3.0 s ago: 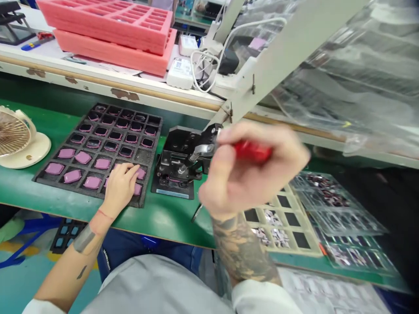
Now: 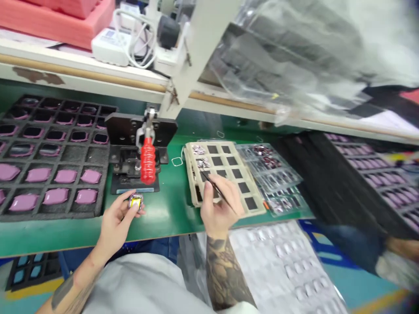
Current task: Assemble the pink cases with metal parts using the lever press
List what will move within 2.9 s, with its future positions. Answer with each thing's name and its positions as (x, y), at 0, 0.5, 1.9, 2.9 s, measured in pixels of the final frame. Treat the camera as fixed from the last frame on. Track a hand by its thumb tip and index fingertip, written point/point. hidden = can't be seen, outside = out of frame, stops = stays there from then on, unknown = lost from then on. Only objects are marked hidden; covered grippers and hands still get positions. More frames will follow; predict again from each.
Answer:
black tweezers: (218, 191) (168, 194) stops
pink watch case: (136, 202) (140, 207) (142, 216) (152, 228)
left hand: (139, 204)/(135, 191) (141, 209)/(136, 191) (144, 216)/(144, 204) (148, 223)/(138, 212)
right hand: (207, 187)/(205, 181) (212, 189)/(203, 180) (227, 174)/(225, 173) (162, 226)/(154, 225)

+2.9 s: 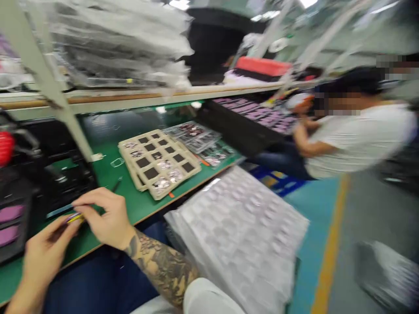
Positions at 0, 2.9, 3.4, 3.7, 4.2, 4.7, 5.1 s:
red-handled press lever: (5, 148) (5, 148) (5, 148) (5, 148) (5, 148) (5, 148) (41, 87)
pink back cover: hidden (276, 239) (177, 212) (77, 213) (79, 215) (72, 209) (75, 214)
right hand: (74, 205)/(68, 209) (271, 247)/(269, 237) (179, 221)/(180, 212) (88, 218)/(76, 212) (87, 212)/(80, 210) (59, 183)/(50, 156) outside

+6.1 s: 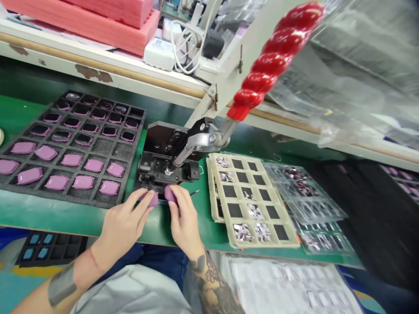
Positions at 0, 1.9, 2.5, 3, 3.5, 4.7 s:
black tweezers: (194, 193) (194, 193) (194, 193) (210, 235) (204, 233) (203, 231)
pink watch case: (84, 140) hidden (81, 132) (162, 217) (170, 216) (167, 213)
pink watch case: (171, 193) (122, 152) stops
left hand: (149, 208)/(157, 193) (88, 144)/(92, 138) (82, 135)/(82, 128) (158, 218)/(159, 203) (171, 220)/(174, 205) (170, 217)/(169, 200)
right hand: (172, 202)/(167, 186) (161, 180)/(165, 170) (202, 200)/(201, 185) (206, 227)/(201, 220) (188, 225)/(192, 225) (197, 228)/(194, 225)

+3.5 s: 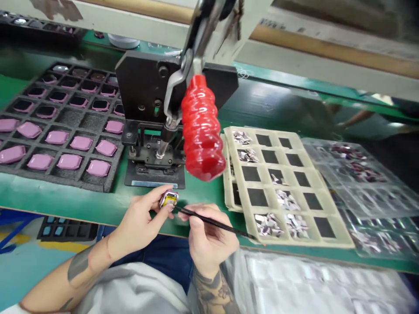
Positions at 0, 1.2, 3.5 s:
pink watch case: (169, 200) (164, 197) (166, 230)
left hand: (171, 206)/(176, 188) (169, 202)/(170, 181) (178, 227)/(181, 224)
right hand: (191, 212)/(196, 212) (203, 216)/(199, 212) (180, 201)/(175, 202)

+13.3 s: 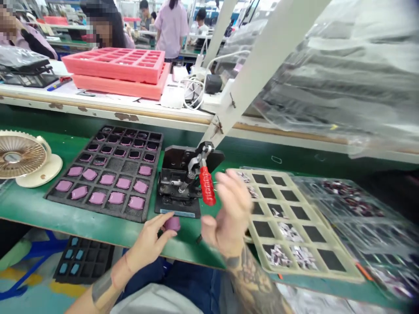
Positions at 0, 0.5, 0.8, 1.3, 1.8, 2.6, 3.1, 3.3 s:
red-handled press lever: (207, 186) (207, 186) (207, 186) (207, 186) (207, 186) (198, 186) (211, 189) (211, 189)
pink watch case: hidden (186, 192) (191, 202) (196, 212) (183, 217) (130, 167) stops
pink watch case: (172, 224) (168, 221) (167, 218) hidden hidden hidden hidden hidden
pink watch case: (100, 160) (100, 160) (100, 160) (100, 160) (100, 160) (100, 160) (94, 154) (91, 152)
pink back cover: hidden (186, 192) (191, 202) (196, 212) (183, 217) (130, 167) stops
pink back cover: (172, 223) (168, 220) (167, 217) hidden hidden hidden hidden hidden
left hand: (174, 230)/(176, 214) (167, 227)/(172, 216) (166, 225)/(169, 209) (175, 207)/(181, 201) (182, 223)/(185, 208) (125, 169)/(131, 165) unknown
right hand: (202, 213)/(208, 188) (217, 195)/(214, 180) (183, 207)/(172, 195) (200, 222)/(194, 202) (188, 227)/(184, 208) (186, 184)/(194, 172) (217, 228)/(202, 217) (216, 234)/(202, 228)

